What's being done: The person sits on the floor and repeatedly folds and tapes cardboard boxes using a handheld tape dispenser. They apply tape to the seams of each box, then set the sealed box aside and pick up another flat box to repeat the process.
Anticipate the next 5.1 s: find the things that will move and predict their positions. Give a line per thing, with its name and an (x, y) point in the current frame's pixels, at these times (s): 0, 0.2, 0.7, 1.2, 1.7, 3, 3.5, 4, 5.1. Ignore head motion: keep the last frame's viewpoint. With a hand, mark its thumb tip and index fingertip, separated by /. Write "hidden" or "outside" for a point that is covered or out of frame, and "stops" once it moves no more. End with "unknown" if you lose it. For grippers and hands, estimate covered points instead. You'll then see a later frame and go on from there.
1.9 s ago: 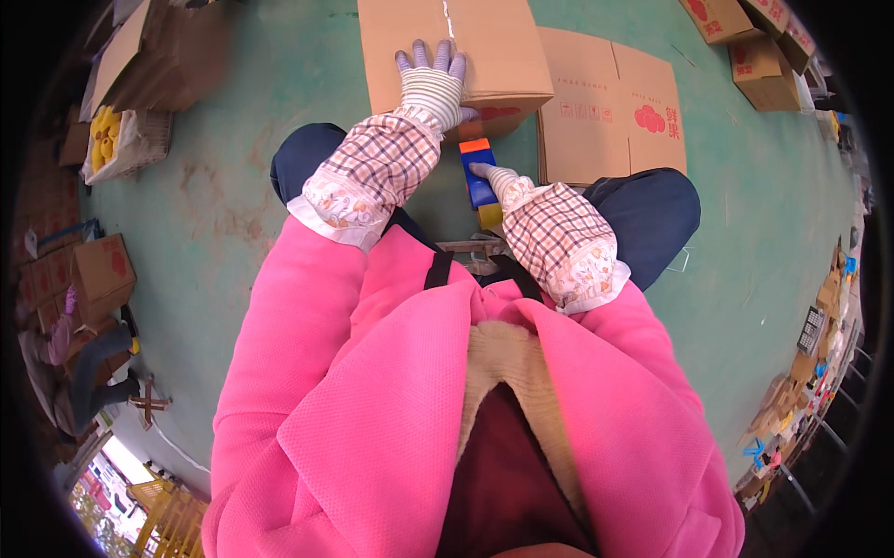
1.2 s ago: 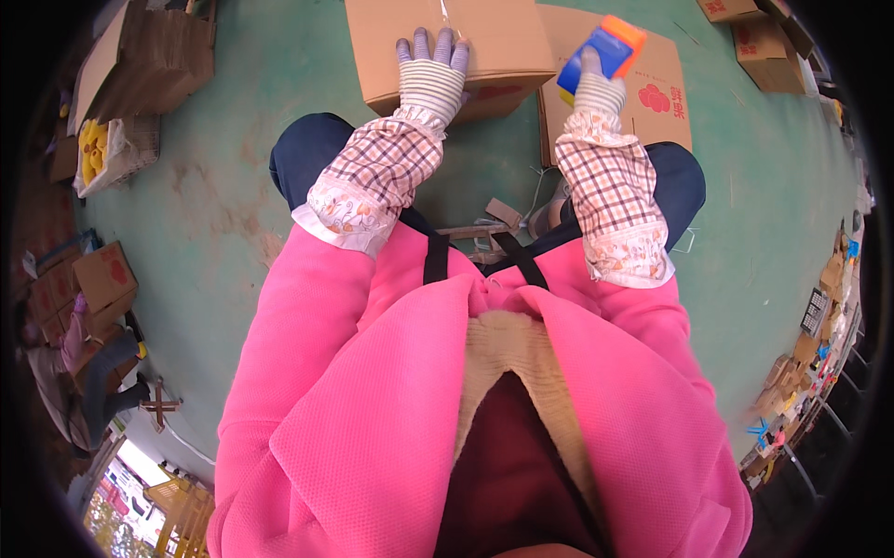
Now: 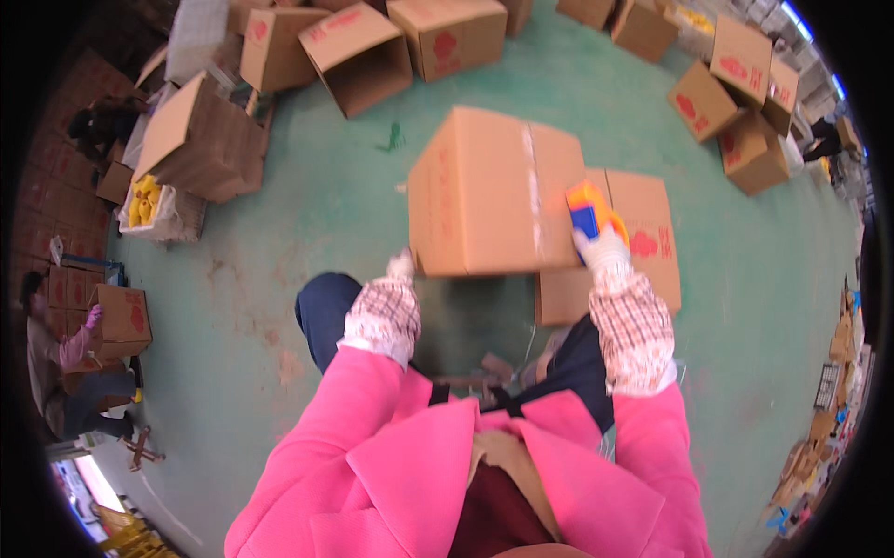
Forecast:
blue and orange tape dispenser: (592, 213) (620, 231) (681, 235) (706, 256) (691, 206) (681, 253) (595, 224) (542, 185) (522, 177)
cardboard box with red print: (496, 193) (521, 190) (437, 128) (387, 10) stops
cardboard box with red print: (622, 244) (622, 244) (622, 244) (622, 244) (622, 244) (644, 185) (548, 267) (494, 255) (408, 208)
left hand: (409, 241)/(401, 255) (440, 227)/(440, 241) (390, 84)/(390, 84) (459, 189)/(454, 188) (507, 287)/(502, 286) (478, 204)/(483, 190) (408, 293)/(423, 302) (451, 265)/(439, 228) (358, 183)/(357, 146)
right hand: (575, 233)/(602, 227) (606, 245)/(633, 246) (679, 230)/(672, 236) (704, 250)/(694, 249) (684, 210)/(676, 212) (685, 234)/(668, 244) (570, 199)/(576, 213) (496, 181)/(535, 186) (495, 185)/(521, 145)

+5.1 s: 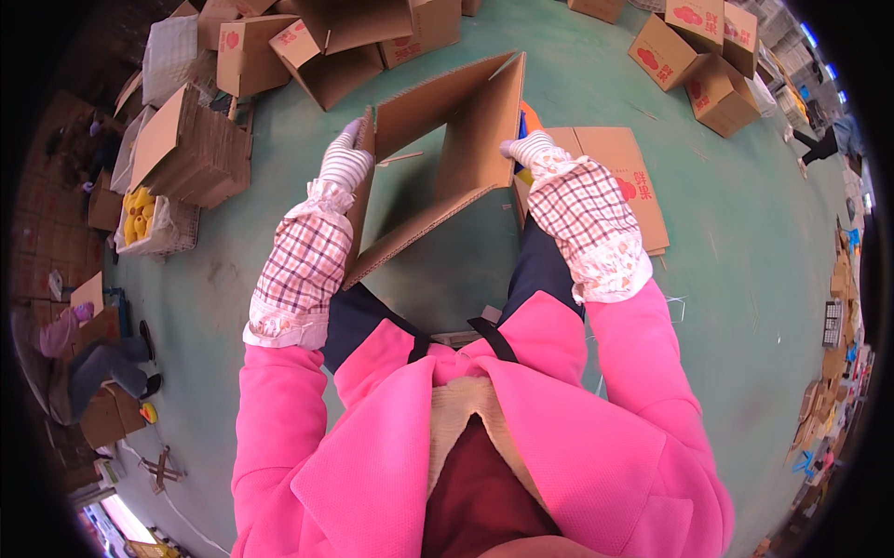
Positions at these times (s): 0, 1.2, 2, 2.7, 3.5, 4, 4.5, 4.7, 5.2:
blue and orange tape dispenser: (527, 135) (521, 141) (530, 155) (530, 151) (538, 148) (534, 125) (460, 153) stops
cardboard box with red print: (436, 160) (411, 165) (402, 196) (406, 190) (414, 198) (415, 197) (402, 205) (401, 204) (420, 198)
left hand: (365, 157)/(360, 121) (411, 173)/(395, 180) (418, 183)/(404, 199) (429, 115)/(403, 87) (453, 185)/(445, 161) (444, 190)/(439, 172) (353, 175)/(352, 154) (258, 150)/(259, 138) (401, 132)/(383, 123)
right hand: (503, 145)/(522, 106) (492, 159)/(514, 161) (506, 185)/(535, 180) (504, 177)/(542, 171) (509, 175)/(545, 159) (549, 103)/(535, 110) (453, 134)/(450, 145) (458, 133)/(456, 146) (462, 133)/(459, 146)

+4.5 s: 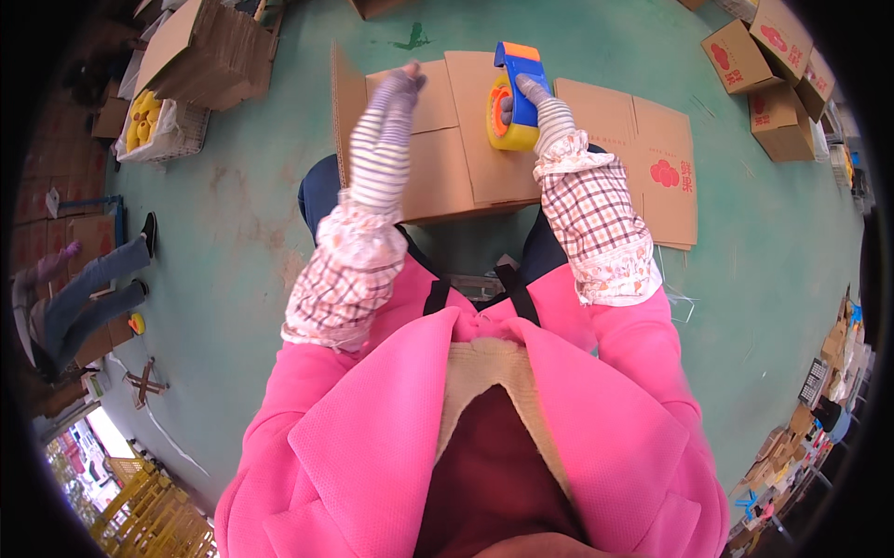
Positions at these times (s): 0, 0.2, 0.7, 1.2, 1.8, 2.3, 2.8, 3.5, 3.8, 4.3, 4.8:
blue and orange tape dispenser: (517, 95) (521, 96) (524, 95) (527, 93) (521, 92) (485, 125) (483, 128) stops
cardboard box with red print: (440, 137) (441, 134) (461, 127) (470, 120) (472, 114) (464, 128) (472, 127) (475, 133) (468, 120) stops
left hand: (395, 96)/(397, 73) (286, 56)/(288, 44) (452, 59)/(433, 47) (467, 65)/(450, 52) (476, 62)/(469, 52) (475, 71)/(468, 55) (463, 63)/(462, 50) (467, 78)/(456, 55) (470, 57)/(459, 60) (488, 67)/(472, 96) (478, 104)/(480, 108)
right hand: (514, 73)/(507, 85) (520, 74)/(513, 87) (524, 75)/(516, 88) (518, 79)/(512, 90) (511, 80)/(509, 90) (483, 119)/(478, 130) (477, 122)/(474, 135) (475, 128)/(470, 140) (470, 131)/(466, 143) (475, 141)/(473, 146) (472, 144)/(469, 144)

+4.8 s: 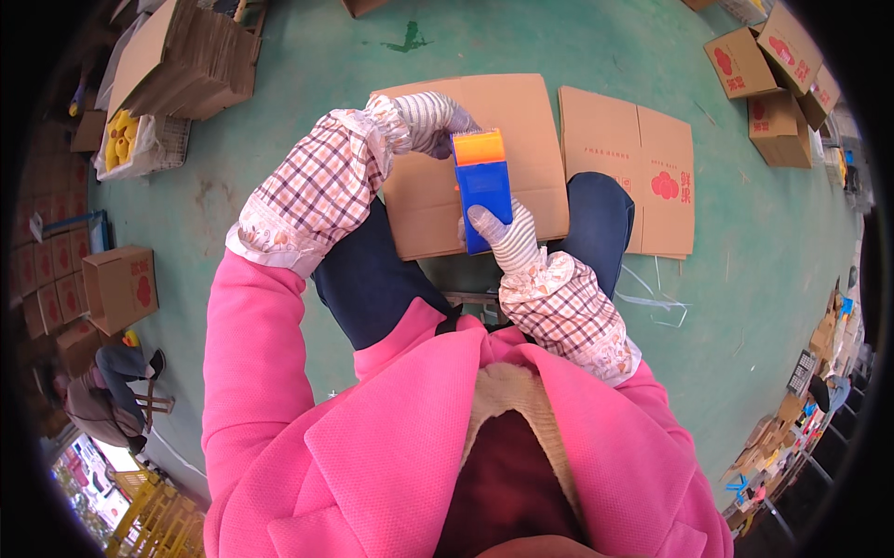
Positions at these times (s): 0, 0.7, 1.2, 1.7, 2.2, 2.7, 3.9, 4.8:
blue and orange tape dispenser: (482, 190) (479, 181) (475, 176) (473, 172) (469, 172) (472, 172) (489, 279) (493, 220)
cardboard box with red print: (472, 165) (472, 165) (472, 165) (461, 174) (467, 174) (479, 160) (506, 265) (523, 187)
left hand: (475, 138)/(476, 141) (451, 45)/(434, 45) (437, 51)/(421, 55) (453, 92)/(436, 97) (451, 98)/(432, 104) (493, 77)/(479, 92) (458, 231)/(470, 173) (511, 134)/(512, 103)
right hand: (472, 205)/(467, 196) (468, 188)/(466, 193) (466, 175)/(464, 186) (463, 171)/(460, 186) (461, 175)/(457, 189) (463, 166)/(460, 181) (485, 283)/(481, 284) (490, 222)/(483, 223)

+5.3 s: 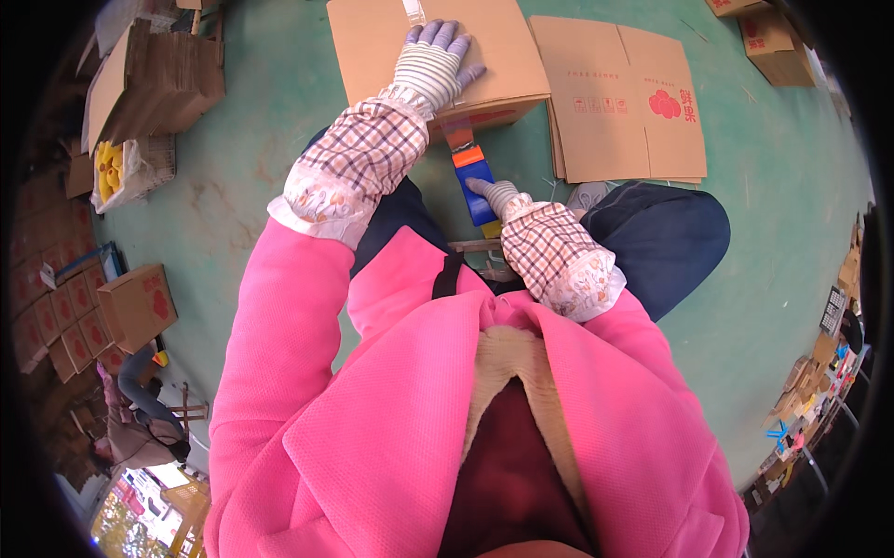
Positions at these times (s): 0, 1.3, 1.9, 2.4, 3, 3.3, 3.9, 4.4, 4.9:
blue and orange tape dispenser: (476, 186) (480, 8) (484, 15) (488, 19) (635, 91) (702, 87) (756, 121) (750, 112) (727, 97)
cardboard box with red print: (440, 63) (400, 41) (398, 56) (406, 38) (523, 24) (572, 36) hidden hidden outside
cardboard box with red print: (619, 100) (619, 100) (619, 100) (619, 100) (619, 100) (619, 100) (619, 100) (587, 74) (597, 69)
left hand: (474, 72)/(464, 35) (437, 98)/(434, 69) (447, 62)/(435, 32) (422, 68)/(412, 63) (420, 45)/(426, 60) (500, 22)/(497, 26) outside (524, 105)/(510, 109) (533, 119)/(525, 122)
right hand: (464, 181)/(482, 193) (451, 26)/(485, 14) (463, 43)/(489, 35) (464, 37)/(499, 34) (623, 89)/(644, 96) (698, 73)/(689, 85) (759, 108)/(744, 109) (765, 109)/(757, 102) (726, 83)/(709, 79)

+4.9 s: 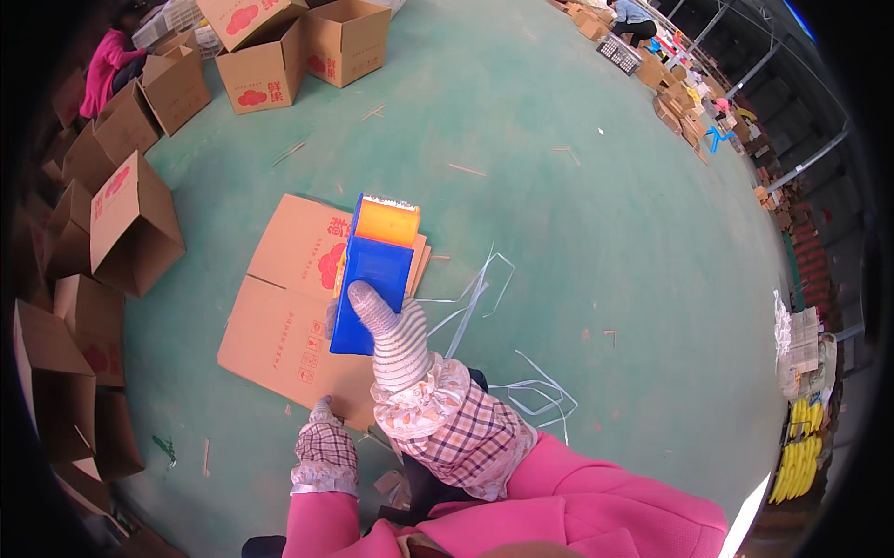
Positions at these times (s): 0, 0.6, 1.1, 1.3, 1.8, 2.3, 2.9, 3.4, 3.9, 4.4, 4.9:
blue and orange tape dispenser: (373, 276) (369, 279) (360, 280) (363, 275) (332, 335) (310, 321) (276, 397) (271, 406) (258, 373) (206, 435) (288, 373)
cardboard box with red print: (314, 307) (314, 304) (290, 325) (255, 405) (330, 526) (343, 470) (330, 530) (330, 546) outside outside outside
left hand: (341, 380)/(341, 383) (345, 388)/(349, 389) (268, 388)/(274, 379) (238, 479)/(249, 457) outside/(349, 548) (425, 553)/(443, 551) (343, 473)/(291, 462) (316, 499)/(259, 483) outside/(215, 546) (295, 552)/(254, 538) outside/(202, 555)
right hand: (352, 283)/(345, 283) (351, 286)/(343, 286) (345, 276)/(341, 279) (348, 263)/(350, 276) (299, 336)/(333, 320) (281, 352)/(284, 322) (255, 432)/(268, 392) (251, 431)/(258, 403) (251, 418)/(254, 375) (204, 486)/(189, 418) (323, 414)/(291, 370)

